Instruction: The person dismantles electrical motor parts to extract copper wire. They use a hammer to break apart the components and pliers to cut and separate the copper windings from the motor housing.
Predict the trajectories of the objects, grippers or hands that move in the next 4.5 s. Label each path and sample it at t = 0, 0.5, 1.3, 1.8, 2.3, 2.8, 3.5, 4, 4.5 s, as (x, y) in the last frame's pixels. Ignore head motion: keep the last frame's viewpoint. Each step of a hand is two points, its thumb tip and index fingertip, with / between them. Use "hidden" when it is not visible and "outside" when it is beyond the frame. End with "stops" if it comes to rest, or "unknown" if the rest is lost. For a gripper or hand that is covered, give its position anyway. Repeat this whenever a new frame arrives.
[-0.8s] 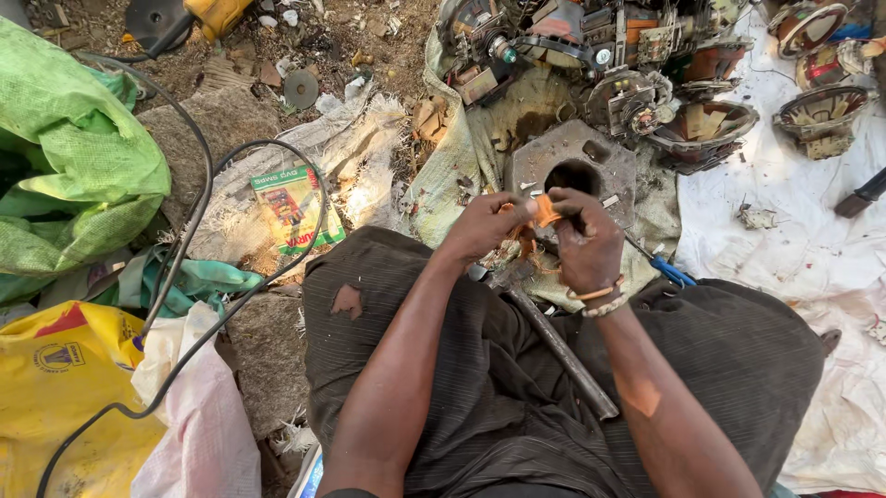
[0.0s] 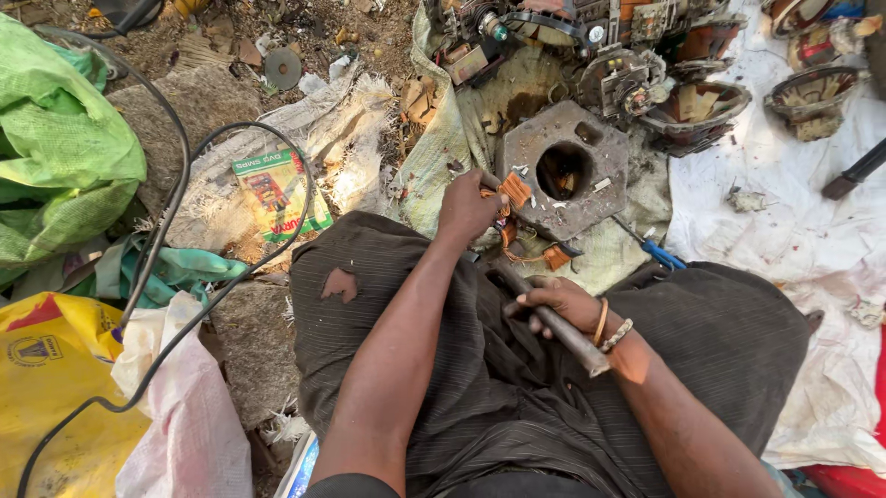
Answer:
metal-handled hammer: (545, 314) (558, 368) (573, 237) (581, 240) (584, 294) (585, 307) stops
copper wire coil piece: (514, 191) (515, 199) (517, 195) (517, 196) (509, 202) (540, 235) (545, 227) (546, 231) (519, 201)
left hand: (505, 202)/(494, 192) (505, 197)/(502, 184) (505, 197)/(491, 178) (503, 198)/(489, 177) (515, 211)/(500, 185) (551, 245)/(551, 235) (561, 258)/(555, 229) (535, 244)/(533, 237) (518, 211)/(499, 200)
right hand: (524, 301)/(515, 289) (563, 368)/(536, 336) (567, 248)/(584, 203) (579, 249)/(593, 208) (598, 279)/(579, 262) (567, 231)/(561, 222) (572, 226)/(569, 218) (573, 235)/(573, 224) (582, 233)/(596, 223)

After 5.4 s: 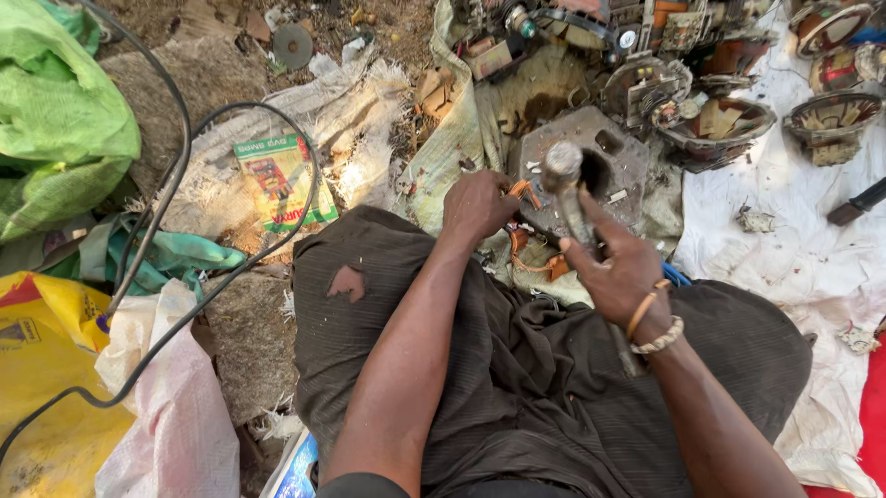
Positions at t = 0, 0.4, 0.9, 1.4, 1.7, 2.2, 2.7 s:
metal-handled hammer: (586, 243) (583, 252) (593, 263) (619, 335) (619, 335) hidden hidden
copper wire coil piece: (522, 191) (522, 190) (518, 185) (540, 192) (548, 206) (550, 201) (561, 207)
left hand: (512, 205)/(509, 183) (514, 203)/(509, 182) (510, 201)/(507, 183) (532, 207)/(530, 191) (556, 214)/(550, 196) (548, 188)/(551, 187) (555, 200)/(548, 212)
right hand: (569, 245)/(588, 201) (549, 240)/(568, 187) (577, 259)/(599, 217) (576, 220)/(590, 191) (557, 215)/(556, 196) (571, 213)/(566, 210) (581, 204)/(567, 205)

